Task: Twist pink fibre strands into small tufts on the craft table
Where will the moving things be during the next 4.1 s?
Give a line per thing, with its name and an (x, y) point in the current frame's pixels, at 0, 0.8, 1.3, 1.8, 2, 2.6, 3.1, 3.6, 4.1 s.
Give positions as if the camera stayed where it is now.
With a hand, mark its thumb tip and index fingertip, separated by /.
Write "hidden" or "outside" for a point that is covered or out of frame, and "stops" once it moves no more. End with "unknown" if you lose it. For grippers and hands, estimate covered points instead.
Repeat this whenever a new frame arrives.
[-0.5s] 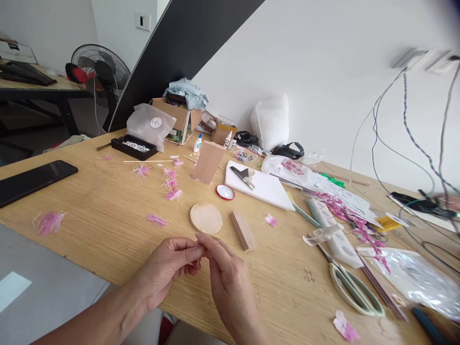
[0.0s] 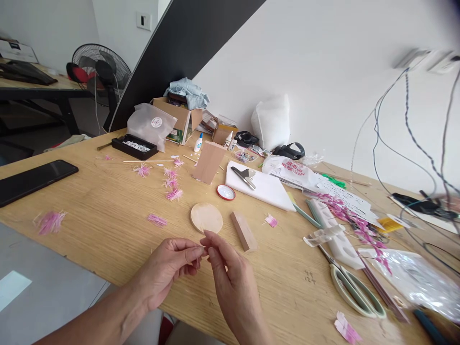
thin pink fibre strand: (204, 249) (194, 248) (195, 246) (190, 245) (187, 240) (183, 244) (179, 240) (174, 237) (166, 230)
left hand: (205, 248)/(204, 259) (197, 238)/(199, 241) (194, 236)/(196, 240) (193, 236)/(196, 242) (182, 227)/(186, 231) (183, 244)/(191, 244) (176, 237)/(175, 249) (167, 231)/(169, 242) (157, 224)/(161, 232)
right hand: (213, 247)/(202, 236) (195, 250)/(188, 257) (198, 249)/(191, 251) (190, 245)/(190, 260) (191, 244)/(193, 258) (192, 242)/(186, 255) (196, 241)/(188, 238) (180, 235)/(173, 235) (178, 230)/(173, 241)

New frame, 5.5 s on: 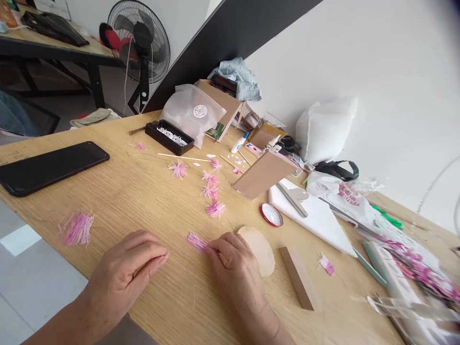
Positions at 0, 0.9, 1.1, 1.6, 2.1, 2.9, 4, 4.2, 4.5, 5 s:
left hand: (161, 254)/(167, 265) (169, 242)/(181, 220) (173, 240)/(189, 217) (170, 251)/(196, 228) (177, 246)/(195, 227) (163, 256)/(181, 262) (168, 241)/(174, 222) (182, 233)/(187, 216) (195, 233)/(199, 219) (197, 235)/(203, 221)
right hand: (213, 244)/(207, 256) (228, 262)/(222, 268) (224, 281)/(216, 271) (215, 290)/(208, 265) (219, 289)/(211, 262) (203, 257)/(203, 247) (229, 269)/(224, 248) (218, 291)/(220, 255) (207, 286)/(213, 250) (206, 283)/(210, 250)

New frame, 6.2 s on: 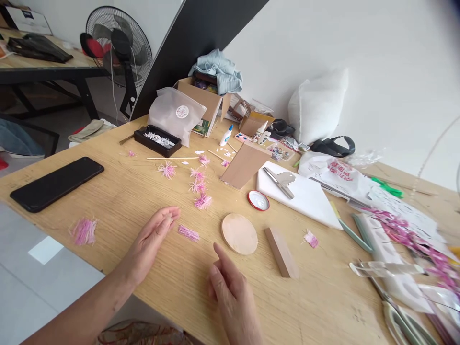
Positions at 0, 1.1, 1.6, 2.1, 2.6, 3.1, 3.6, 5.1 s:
thin metal wire: hidden hidden hidden hidden (267, 263) (254, 227) (227, 234) (297, 246)
left hand: (168, 216)/(179, 209) (177, 224)/(184, 212) unknown
right hand: (211, 263)/(210, 246) (194, 261)/(198, 240) (340, 302)/(332, 298) (348, 297)/(337, 306) (288, 259)/(286, 283) (326, 224)/(311, 231) (249, 252)/(239, 228) (386, 217)/(349, 215)

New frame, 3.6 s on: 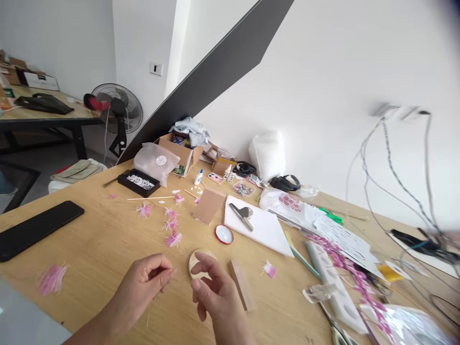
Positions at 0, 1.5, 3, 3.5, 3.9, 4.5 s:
thin metal wire: (183, 267) (225, 271) (191, 255) (185, 257) (191, 254) (196, 260)
left hand: (174, 271)/(164, 284) (190, 284)/(181, 307) (187, 244)/(185, 252) (183, 244)/(180, 257) (186, 248)/(183, 264) (198, 261)/(197, 279)
right hand: (192, 279)/(193, 262) (265, 246)/(256, 246) (191, 270)/(193, 255) (185, 266)/(188, 254) (192, 260)/(192, 254) (200, 249)/(196, 259)

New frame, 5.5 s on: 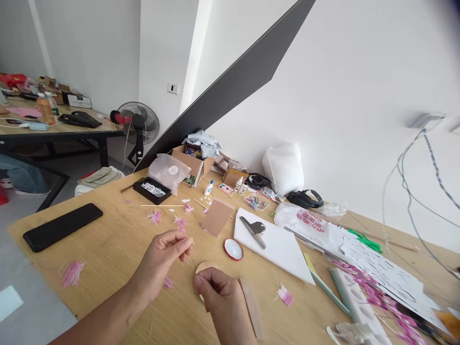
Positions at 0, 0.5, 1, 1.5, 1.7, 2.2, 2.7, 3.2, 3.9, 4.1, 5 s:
thin metal wire: (194, 259) (167, 246) (177, 270) (173, 263) (172, 263) (174, 264) (170, 262) (169, 265) (163, 262) (164, 256) (211, 257)
left hand: (192, 238)/(190, 252) (144, 214)/(150, 218) (182, 260)/(179, 274) (176, 253)/(177, 259) (175, 252)/(178, 256) (177, 258)/(177, 260) (168, 249)/(167, 259) (169, 253)/(168, 264) (152, 236)/(149, 250) (140, 232)/(138, 243) (212, 242)/(216, 259)
right hand: (196, 277)/(195, 293) (188, 275)/(191, 293) (174, 274)/(173, 291) (174, 264)/(173, 286) (176, 265)/(173, 281) (175, 264)/(171, 284) (174, 270)/(168, 287) (171, 271)/(166, 286) (175, 284)/(172, 298) (187, 276)/(189, 296) (214, 267)/(206, 280)

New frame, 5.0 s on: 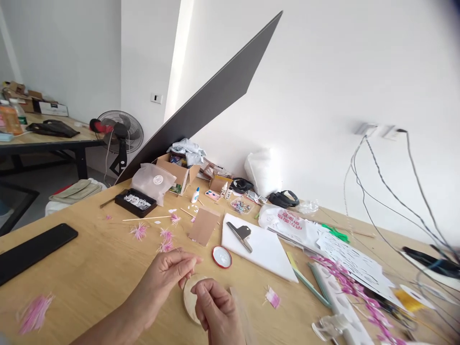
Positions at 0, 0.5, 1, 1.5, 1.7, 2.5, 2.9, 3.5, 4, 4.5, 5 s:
thin metal wire: (197, 272) (224, 266) (251, 278) (270, 294) (271, 301) (249, 298) (229, 304) (215, 285) (214, 286) (207, 295) (204, 287)
left hand: (197, 257)/(202, 274) (229, 254)/(228, 272) (252, 262)/(253, 258) (280, 282)/(279, 277) (285, 289)/(280, 303) (221, 265)/(223, 280) (212, 299)/(203, 317) (203, 272)/(197, 290) (205, 280)/(198, 296) (197, 294)/(186, 306) (177, 278)/(163, 291)
right hand: (200, 283)/(193, 299) (227, 272)/(209, 284) (258, 288)/(240, 300) (276, 310)/(253, 319) (277, 315)/(254, 323) (283, 324)/outside (263, 303)/(257, 321) (240, 286)/(238, 302) (236, 288)/(235, 308) (228, 293)/(222, 307) (233, 287)/(233, 305)

